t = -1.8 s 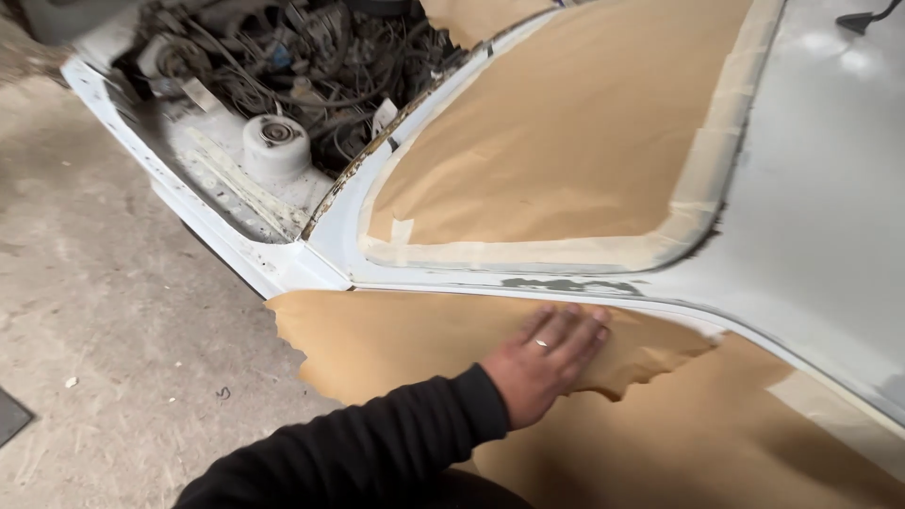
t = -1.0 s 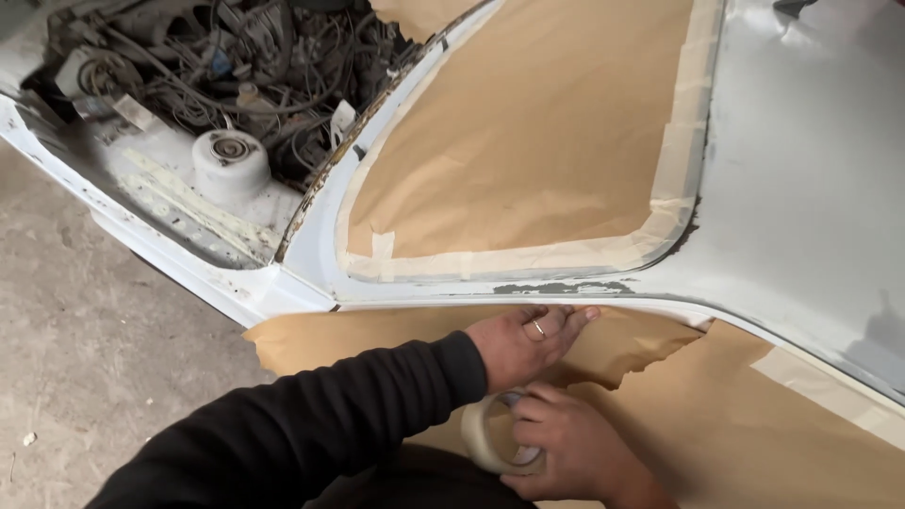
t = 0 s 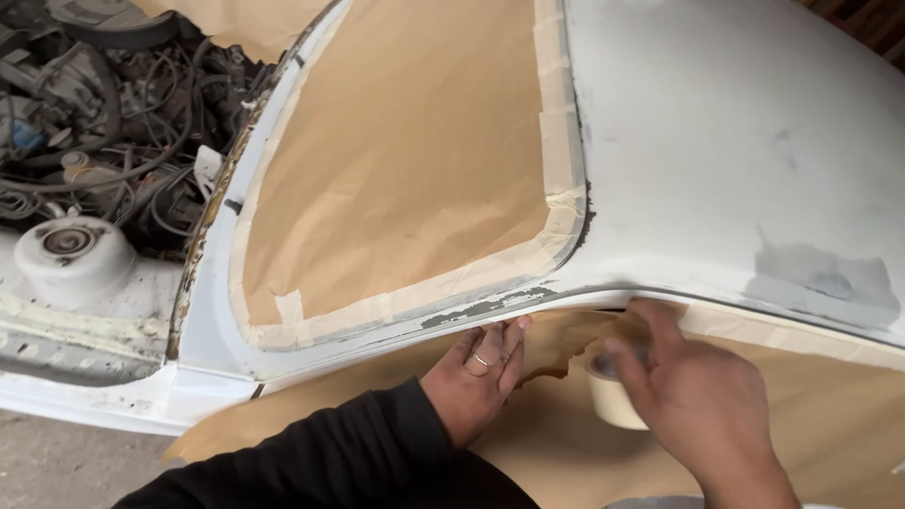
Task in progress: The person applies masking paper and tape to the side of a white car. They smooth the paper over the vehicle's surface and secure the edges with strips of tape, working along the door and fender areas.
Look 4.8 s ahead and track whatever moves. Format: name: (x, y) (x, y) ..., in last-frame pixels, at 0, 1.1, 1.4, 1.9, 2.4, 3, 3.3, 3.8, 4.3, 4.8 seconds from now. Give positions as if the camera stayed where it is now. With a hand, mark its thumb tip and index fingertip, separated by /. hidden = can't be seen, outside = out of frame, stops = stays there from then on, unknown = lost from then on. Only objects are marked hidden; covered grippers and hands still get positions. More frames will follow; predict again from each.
roll of masking tape: (622, 386) (617, 440) (547, 448) (501, 462) (500, 432) (512, 376) (524, 372) (526, 368) (511, 363) (540, 364)
left hand: (498, 371)/(513, 328) (459, 444)/(470, 378) (496, 460)/(514, 400) (464, 491)/(477, 438) (472, 454)/(477, 378) (521, 457)/(510, 344) (531, 446)/(507, 333) (489, 374)/(492, 351) (509, 388)/(489, 348) (530, 440)/(537, 368)
right hand: (612, 340)/(635, 305) (687, 411)/(625, 408) (692, 467)/(576, 441) (533, 495)/(539, 491) (527, 466)/(538, 434) (496, 411)/(512, 400) (503, 405)/(518, 402) (508, 393)/(513, 399) (504, 392)/(518, 399) (503, 403)/(519, 402)

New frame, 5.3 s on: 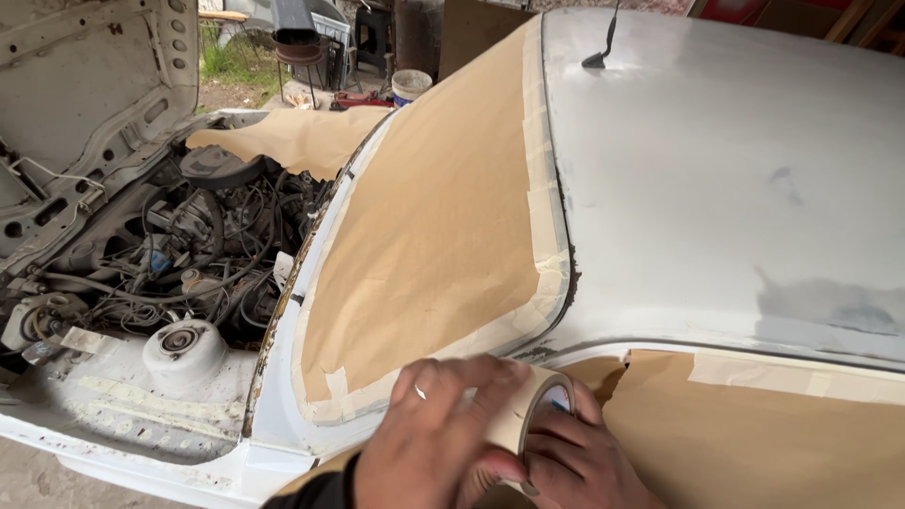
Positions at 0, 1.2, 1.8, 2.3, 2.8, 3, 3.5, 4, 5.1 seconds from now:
roll of masking tape: (532, 421) (523, 426) (516, 428) (530, 414) (522, 432) (520, 418) (515, 430) (599, 489) (619, 473)
short crumpled piece of masking tape: hidden hidden hidden (444, 375) (464, 367) (420, 388) (361, 431) (435, 393) (579, 401)
left hand: (527, 481)/(513, 398) (480, 420)/(481, 344) (468, 397)/(457, 357) (430, 375)/(409, 354) (465, 418)/(451, 353) (450, 439)/(445, 373) (406, 463)/(398, 399) (413, 412)/(409, 355) (566, 411)/(553, 359)
right hand: (513, 454)/(533, 459) (519, 508)/(539, 463) (516, 503)/(532, 453) (516, 453)/(530, 423) (527, 494)/(542, 450) (504, 476)/(530, 437) (490, 479)/(497, 377) outside/(556, 438) (600, 424)/(620, 434)

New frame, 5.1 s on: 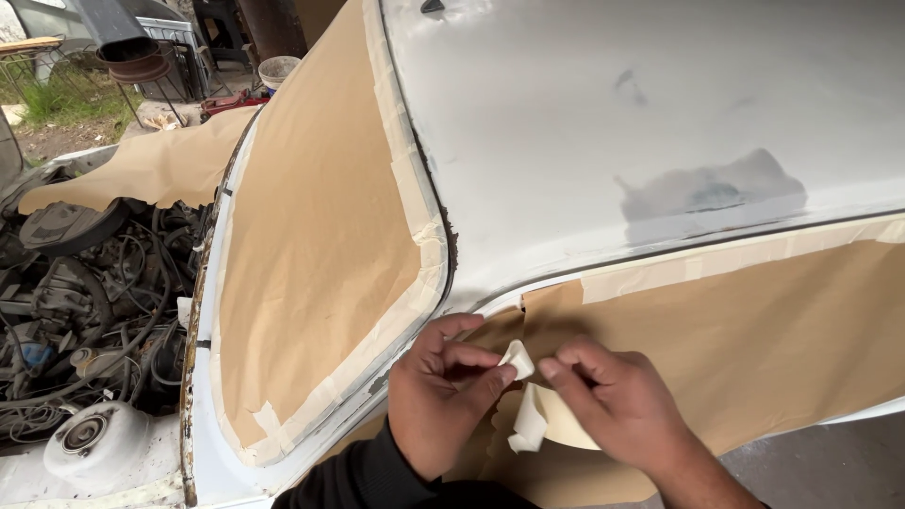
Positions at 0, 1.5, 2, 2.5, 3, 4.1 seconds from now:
roll of masking tape: (568, 417) (544, 398) (550, 399) (549, 398) (544, 402) (542, 402)
short crumpled piece of masking tape: (518, 361) (511, 321) (518, 319) (528, 318) (524, 311) (520, 319)
left hand: (507, 374)/(485, 325) (504, 336)/(480, 341) (507, 330)/(486, 340) (520, 324)/(481, 337) (504, 350)/(484, 345) (501, 338)/(493, 311)
right hand: (543, 376)/(563, 379) (543, 331)/(529, 328) (547, 330)/(534, 328) (548, 323)/(542, 332) (548, 328)/(540, 334) (542, 327)/(531, 325)

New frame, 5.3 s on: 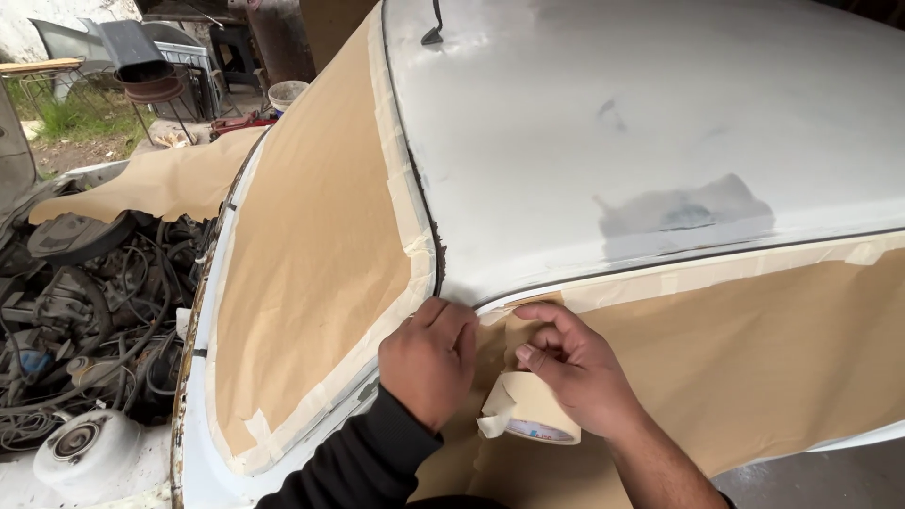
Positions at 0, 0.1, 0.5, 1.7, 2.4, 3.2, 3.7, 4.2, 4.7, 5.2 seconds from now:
roll of masking tape: (534, 409) (536, 409) (565, 437) outside outside outside outside outside outside outside
left hand: (473, 320)/(470, 322) (467, 328)/(469, 326) (409, 349)/(413, 346) outside/(417, 474) outside outside outside outside outside outside
right hand: (523, 353)/(516, 320) (530, 346)/(527, 313) (570, 370)/(559, 354) (526, 442)/(503, 445) outside (468, 492)/outside outside outside outside outside

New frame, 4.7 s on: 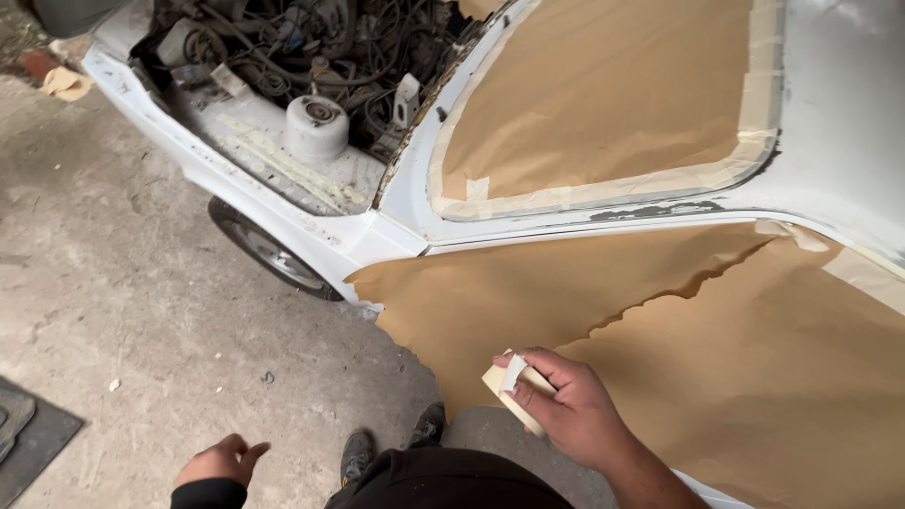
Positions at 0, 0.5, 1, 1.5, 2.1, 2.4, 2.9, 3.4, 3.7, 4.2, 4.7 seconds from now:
roll of masking tape: (519, 393) (514, 394) (511, 389) (525, 356) (583, 325) (718, 261) outside stops
long strip of masking tape: hidden hidden hidden (482, 355) (473, 295) (325, 195) (633, 290) (581, 340) (569, 317) (565, 340) (598, 378)
left hand: (271, 453)/(252, 445) (387, 382)/(361, 362) (499, 378)/(491, 371) (447, 334)/(450, 331) (340, 215)/(336, 217) (375, 227)/(344, 232) (646, 294)/(619, 254) (598, 315)/(580, 304) (561, 298)/(542, 285) (576, 329)/(563, 316) (641, 345)/(634, 330)
right hand: (511, 385)/(495, 363) (506, 387)/(494, 365) (491, 413)/(520, 325) (507, 386)/(534, 311) (632, 365)/(632, 352) unknown

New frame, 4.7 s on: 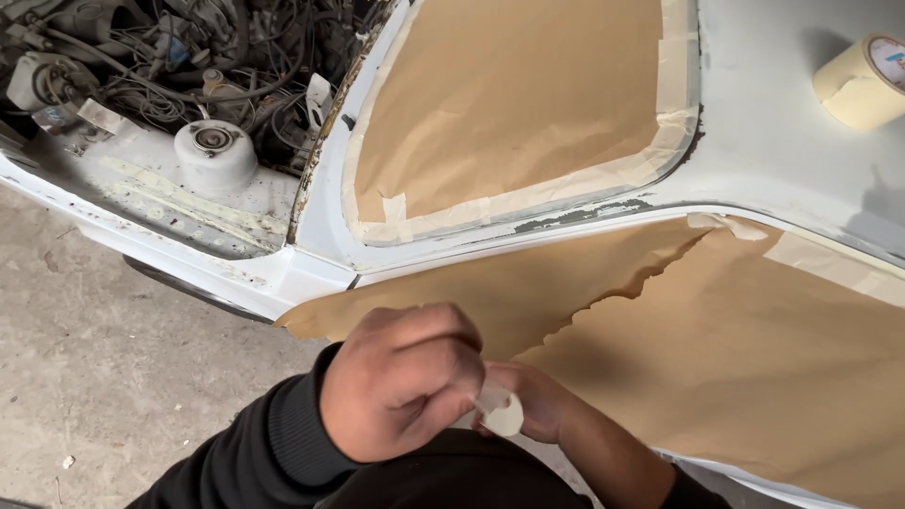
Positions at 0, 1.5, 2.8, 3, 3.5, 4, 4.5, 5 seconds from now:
long strip of masking tape: (495, 406) (494, 299) stops
left hand: (487, 394)/(471, 383) (440, 309)/(441, 305) (435, 298)/(435, 303) stops
right hand: (480, 374)/(459, 389) (546, 286)/(549, 278) (550, 276)/(558, 272) stops

